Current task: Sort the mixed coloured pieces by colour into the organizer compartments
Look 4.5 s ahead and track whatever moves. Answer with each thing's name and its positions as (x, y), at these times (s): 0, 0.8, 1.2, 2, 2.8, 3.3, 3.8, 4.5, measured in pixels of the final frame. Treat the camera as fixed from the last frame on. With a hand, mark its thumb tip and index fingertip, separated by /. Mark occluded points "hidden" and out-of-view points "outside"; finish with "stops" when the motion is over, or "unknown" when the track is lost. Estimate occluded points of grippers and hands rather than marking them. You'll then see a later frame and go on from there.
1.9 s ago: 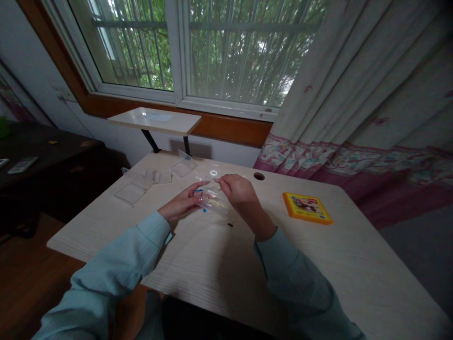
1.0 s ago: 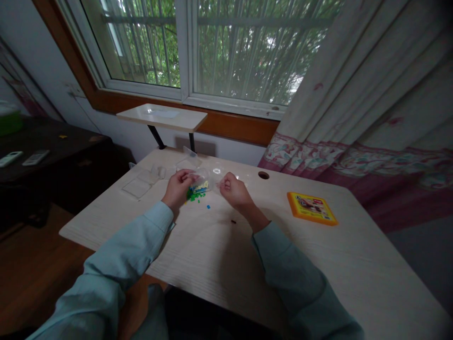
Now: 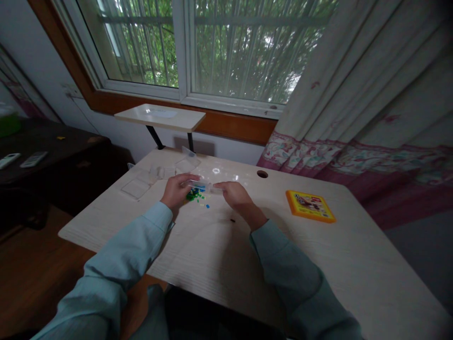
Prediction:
clear hinged plastic box: (205, 186) (228, 171) (228, 172) (232, 170) (235, 171) (229, 171) (219, 174) (207, 166)
pile of small coloured pieces: (196, 195) (204, 199) hidden hidden (201, 193) (196, 196) (198, 197) (202, 198)
left hand: (194, 183)/(199, 180) (215, 208)/(212, 192) (210, 196)/(209, 196) (208, 189)/(211, 188) (208, 194)/(207, 193) (235, 224)/(236, 217) (211, 203)/(209, 202) (210, 202)/(208, 191)
right hand: (226, 191)/(214, 186) (243, 170)/(240, 170) (242, 171)/(239, 171) (247, 167)/(244, 168) (250, 166)/(248, 166) (245, 169)/(241, 169) (234, 175)/(231, 174) (220, 159)/(223, 156)

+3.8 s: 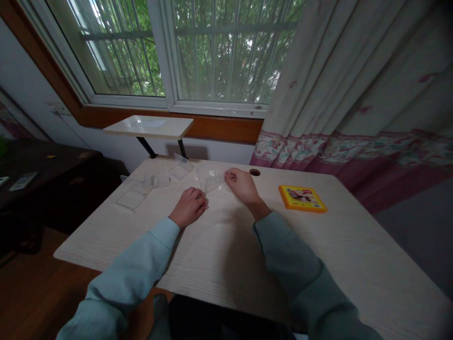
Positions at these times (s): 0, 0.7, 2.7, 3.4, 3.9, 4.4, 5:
clear hinged plastic box: (212, 177) (199, 169) stops
orange hinged plastic case: (302, 198) (302, 198) hidden (199, 180) (196, 180) (198, 180) (201, 178)
left hand: (207, 207)/(205, 206) (207, 206)/(204, 194) (199, 190)/(202, 188) (185, 179)/(191, 183) (192, 182)/(195, 182) (185, 184)/(189, 181) (183, 182)/(185, 179)
right hand: (227, 176)/(224, 176) (212, 162)/(215, 159) unknown

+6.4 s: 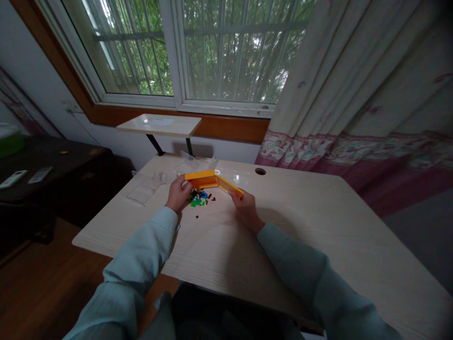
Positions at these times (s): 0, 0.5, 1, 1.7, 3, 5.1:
orange hinged plastic case: (214, 180) (238, 183) (238, 182) (237, 183) (236, 183) (230, 165)
left hand: (192, 181)/(195, 177) (149, 159)/(158, 150) (175, 214)/(172, 199) (203, 194)/(198, 184) (214, 199)/(214, 198) (202, 187)/(205, 190)
right hand: (232, 191)/(228, 189) (237, 191)/(237, 190) (238, 194)/(236, 189) (236, 193)/(235, 189) (237, 194)/(235, 189) (240, 162)/(239, 162)

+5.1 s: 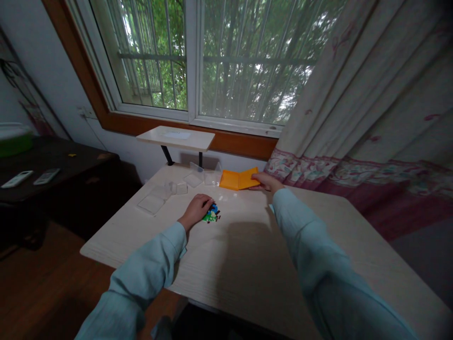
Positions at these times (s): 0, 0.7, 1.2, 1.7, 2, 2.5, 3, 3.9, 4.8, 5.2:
left hand: (213, 201)/(215, 204) (209, 195)/(212, 201) (199, 189)/(201, 194) (196, 187)/(198, 193) (197, 189)/(200, 194) (208, 198)/(211, 199) (206, 193)/(216, 195) (209, 216)/(214, 212) (207, 207)/(210, 207) (206, 209)/(209, 207)
right hand: (249, 178)/(247, 177) (252, 169)/(248, 176) (231, 189)/(230, 186) (197, 219)/(196, 213) (200, 216)/(198, 214) (211, 205)/(206, 203) (214, 220)/(210, 212) (219, 223)/(215, 212) (225, 209)/(220, 208) (220, 208)/(212, 208)

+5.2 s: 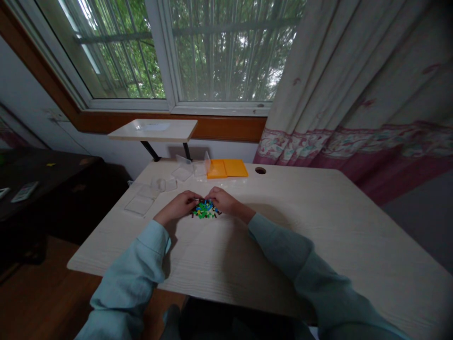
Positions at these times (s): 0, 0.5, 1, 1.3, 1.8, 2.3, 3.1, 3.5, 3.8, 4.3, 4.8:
pile of small coloured pieces: (206, 209) (206, 208) (205, 207) (206, 210) (205, 210) (216, 214) (217, 214) (224, 213) (244, 219) (257, 220) (249, 220)
left hand: (198, 202)/(201, 199) (200, 210)/(201, 200) (200, 198)/(202, 196) (205, 200)/(208, 201) (202, 207)/(204, 194) (226, 224)/(227, 204) (225, 223)/(227, 206) (232, 220)/(231, 212) (254, 227)/(253, 220) (263, 229)/(265, 217) (249, 237)/(248, 210)
right hand: (213, 198)/(205, 199) (215, 210)/(210, 203) (219, 216)/(214, 202) (214, 209)/(210, 205) (214, 209)/(210, 205) (231, 186)/(228, 181) (260, 211)/(255, 209) (266, 220)/(262, 223) (271, 210)/(269, 215) (270, 210)/(267, 213) (254, 231)/(249, 209)

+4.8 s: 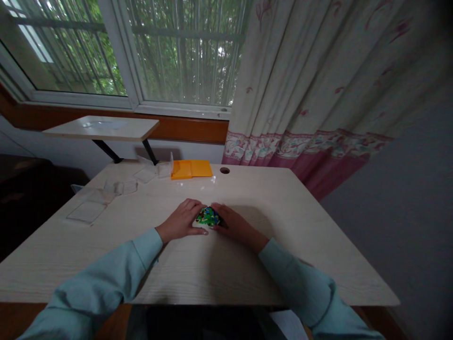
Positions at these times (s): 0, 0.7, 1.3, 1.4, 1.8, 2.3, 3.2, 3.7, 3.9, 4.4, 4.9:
clear hinged plastic box: (166, 168) (166, 168) (166, 168) (166, 168) (166, 168) (166, 172) (208, 179) (213, 185) (218, 186) (219, 189) (218, 185)
orange hinged plastic case: (192, 169) (192, 169) (192, 169) (192, 169) (194, 170) (237, 184) (241, 183) stops
left hand: (207, 234)/(209, 208) (204, 227)/(208, 210) (186, 197)/(189, 196) (185, 197)/(189, 196) (185, 195)/(189, 195) (166, 184)/(168, 176) (211, 190)/(213, 187) (201, 191)/(206, 187) (207, 194)/(210, 192) (209, 197)/(213, 192) (150, 183)/(148, 174)
right hand: (213, 228)/(210, 207) (220, 225)/(216, 211) (198, 182)/(193, 181) (191, 182)/(185, 177) (199, 182)/(197, 180) (244, 189)/(242, 190) (242, 199)/(241, 196) (245, 200)/(244, 199) stops

